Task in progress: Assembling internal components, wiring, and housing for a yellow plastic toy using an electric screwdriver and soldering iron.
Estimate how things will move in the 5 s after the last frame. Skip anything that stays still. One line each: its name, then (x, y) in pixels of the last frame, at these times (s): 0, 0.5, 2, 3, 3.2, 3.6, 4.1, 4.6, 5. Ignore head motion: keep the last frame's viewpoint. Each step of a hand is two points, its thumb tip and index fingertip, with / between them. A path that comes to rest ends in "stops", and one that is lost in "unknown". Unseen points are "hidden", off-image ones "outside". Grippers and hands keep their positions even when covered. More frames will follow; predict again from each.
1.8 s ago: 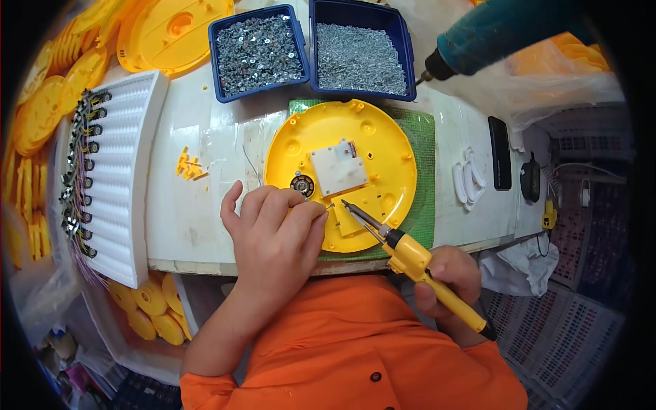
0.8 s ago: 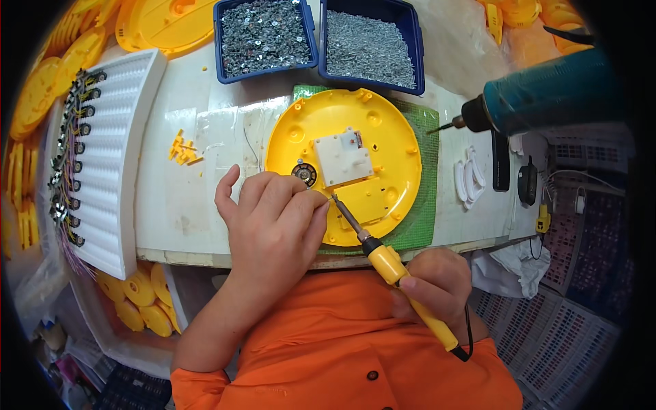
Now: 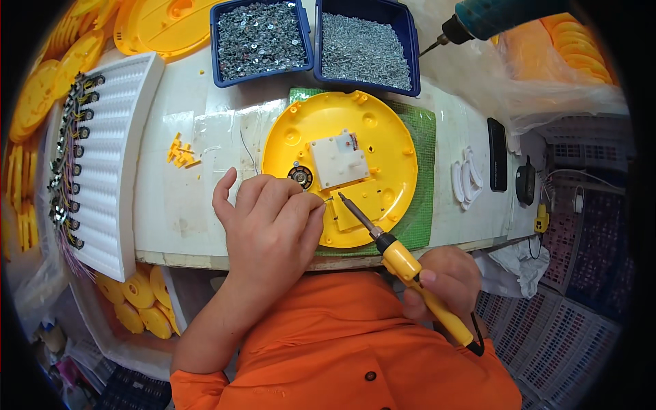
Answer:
yellow soldering iron: (406, 269) (440, 251) (452, 236) (442, 246) (448, 255) (450, 259) (446, 265) (430, 275) (426, 278)
small green circuit board with wires: hidden (259, 226) (260, 219) (256, 227) (244, 224) (242, 211) (253, 221) (261, 229) (261, 229)
left hand: (310, 209)/(310, 209) (215, 174)/(232, 156) (248, 213)/(249, 189) (223, 231)/(238, 214) (176, 239)/(182, 233) (192, 219)/(170, 206) (347, 237)/(354, 227) (358, 220)/(361, 216) (359, 217)/(363, 215)
right hand: (398, 287)/(417, 275) (439, 285)/(465, 256) (466, 257)/(476, 224) (452, 274)/(468, 241) (452, 281)/(474, 251) (448, 282)/(472, 264) (441, 288)/(463, 269) (423, 291)/(443, 278) (419, 292)/(439, 282)

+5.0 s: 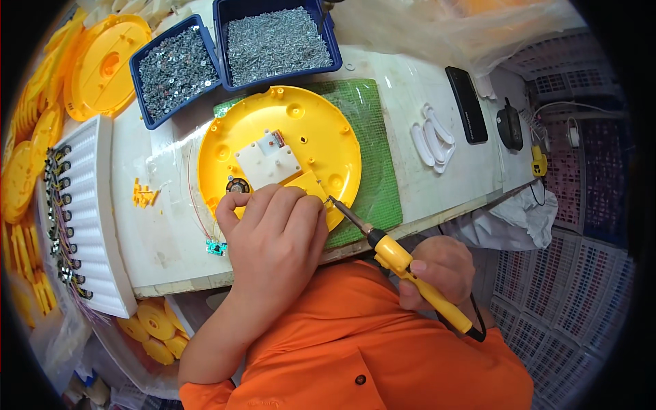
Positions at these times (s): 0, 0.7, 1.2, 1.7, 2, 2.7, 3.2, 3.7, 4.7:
yellow soldering iron: (399, 261) (394, 264) (410, 257) (429, 227) (432, 219) (436, 230) (429, 244) (439, 240) (431, 186)
yellow round toy base with gearbox and speaker: (280, 165) (280, 165) (280, 165) (280, 165) (280, 165) (280, 165) (280, 165) (280, 165) (294, 186)
left hand: (313, 212)/(312, 210) (314, 209)/(310, 211) (313, 209)/(310, 211) (311, 210)/(309, 214) (312, 211)/(310, 214) (357, 252)/(356, 237) (337, 222)/(341, 224) (341, 243)/(345, 232) (215, 166)/(207, 149)
right hand: (397, 276)/(410, 264) (389, 285)/(400, 276) (404, 278)/(420, 266) (437, 260)/(459, 222) (446, 244)/(458, 205) (458, 260)/(465, 231) (446, 274)/(455, 245) (455, 270)/(469, 238) (459, 205)/(452, 158)

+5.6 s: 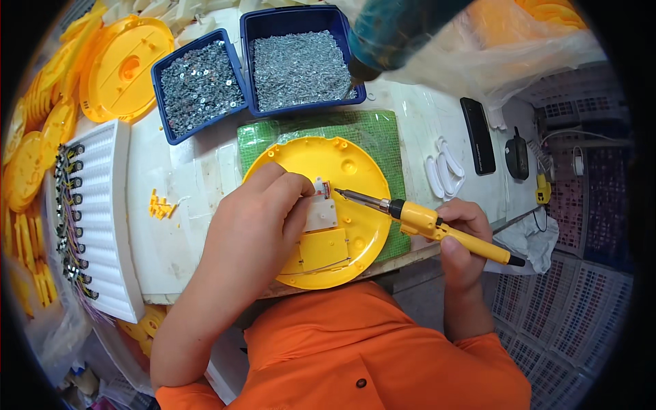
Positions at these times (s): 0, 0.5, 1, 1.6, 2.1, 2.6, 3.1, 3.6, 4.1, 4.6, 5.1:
yellow soldering iron: (425, 222) (425, 220) (422, 217) (435, 215) (438, 213) (430, 213) (424, 215) (419, 216) (421, 218) (514, 192) (556, 198)
left hand: (303, 205)/(298, 198) (306, 202)/(301, 197) (306, 203)/(298, 199) (305, 202)/(298, 200) (234, 177)/(216, 166) (258, 172)/(257, 164) (302, 190)/(296, 186) (302, 192)/(299, 187) (303, 194)/(299, 190) (300, 197)/(294, 195) (289, 189)/(283, 188)
right hand: (444, 239)/(442, 209) (445, 237)/(437, 211) (443, 234)/(433, 210) (457, 232)/(449, 203) (462, 232)/(455, 202) (452, 232)/(446, 202) (442, 234)/(434, 206) (435, 234)/(429, 207) (438, 235)/(432, 207) (514, 216)/(514, 193) (559, 206)/(558, 199)

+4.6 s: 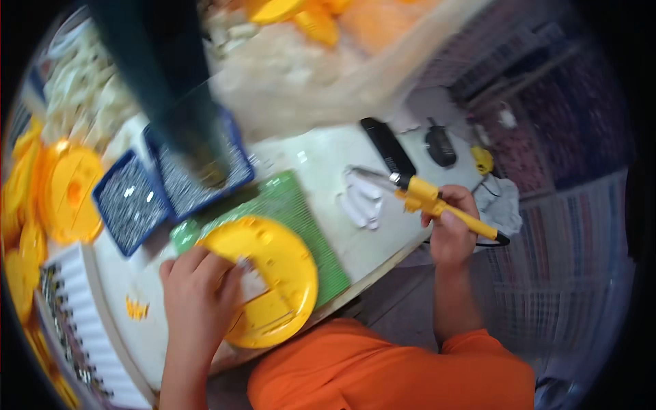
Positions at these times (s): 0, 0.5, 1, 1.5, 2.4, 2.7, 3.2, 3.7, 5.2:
yellow soldering iron: (425, 198) (497, 165) (488, 160) stops
small green circuit board with wires: (203, 335) (203, 335) (203, 335) (206, 331) (212, 324) (213, 321) (221, 317) (216, 314) (222, 305)
tiny yellow switch cap: hidden hidden hidden hidden (210, 317) (211, 313) (219, 315) (211, 308) (220, 305)
left hand: (237, 272)/(231, 272) (227, 268)/(221, 269) (188, 306)/(175, 284) (214, 337)/(202, 315) (200, 321)/(198, 314) (199, 316)/(204, 313) (211, 322)/(211, 316) (216, 319)/(206, 303) (214, 307)/(215, 302)
right hand: (447, 212)/(441, 189) (507, 169)/(503, 163) (445, 183)/(436, 178) (224, 335)/(204, 327) (228, 330)/(209, 318) (227, 328)/(213, 319) (230, 325)/(214, 315) (237, 327)/(211, 307) (231, 310)/(216, 297)

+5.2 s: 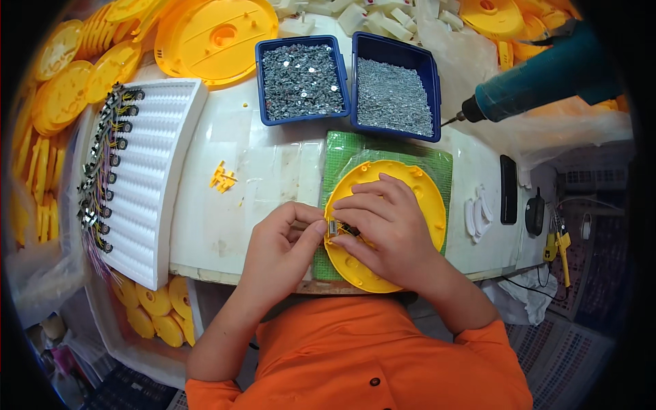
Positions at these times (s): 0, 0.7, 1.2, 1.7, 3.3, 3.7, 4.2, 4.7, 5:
white curved plastic strip: (485, 204) (485, 204) (485, 204) (488, 201) (392, 157) (401, 158) stops
left hand: (321, 226)/(322, 222) (324, 228)/(321, 200) (311, 232)/(344, 219) (322, 253)/(333, 212) (348, 254)/(350, 205) (347, 259)/(347, 211) (358, 256)/(358, 209) (338, 238)/(336, 188) outside
right hand: (341, 238)/(340, 218) (393, 221)/(395, 190) (390, 245)/(395, 204) (483, 206)/(487, 196) (405, 173)/(400, 159) (465, 135)/(465, 126) (421, 67)/(421, 57) (464, 236)/(474, 220) (457, 250)/(474, 230)

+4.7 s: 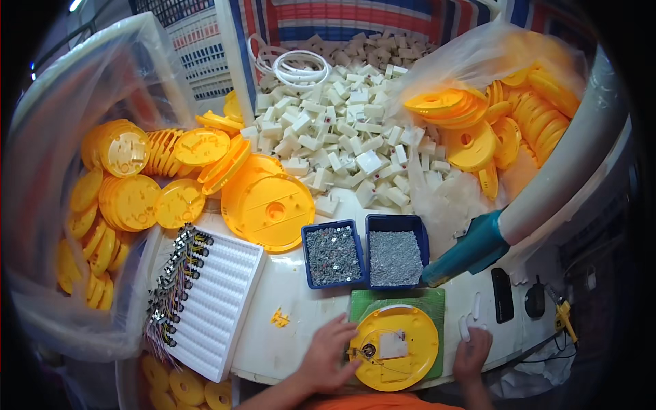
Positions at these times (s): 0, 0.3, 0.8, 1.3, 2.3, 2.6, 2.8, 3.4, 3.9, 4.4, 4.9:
white plastic ring: (301, 69) (301, 69) (302, 69) (292, 91) (268, 179) (299, 268) (349, 338) (395, 379) (387, 371) (402, 361) (399, 356)
white plastic ring: hidden hidden hidden (294, 90) (320, 171) stops
white plastic ring: hidden hidden hidden (290, 97) (315, 196) stops
yellow round cover with center hole: (272, 211) (272, 211) (272, 211) (272, 211) (272, 211) (272, 211) (272, 211) (272, 208) (191, 207) (360, 354) (373, 355)
left hand: (359, 357)/(357, 326) (318, 192)/(319, 163) (322, 86)/(310, 72) (298, 122)/(290, 109) (254, 124)/(277, 148) (196, 263)/(228, 259) (224, 337)/(260, 339) (238, 189)/(235, 190) (160, 181)/(156, 176) (289, 322)/(314, 320) (299, 332)/(328, 325)
right hand: (465, 342)/(471, 328) (461, 354)/(474, 335) (464, 362)/(472, 347) (463, 360)/(473, 347) (471, 354)/(489, 337) (417, 356)/(426, 333) (391, 331)/(375, 317) (427, 337)/(419, 325) (409, 340)/(405, 319) (407, 331)/(402, 309) (414, 327)/(412, 311)

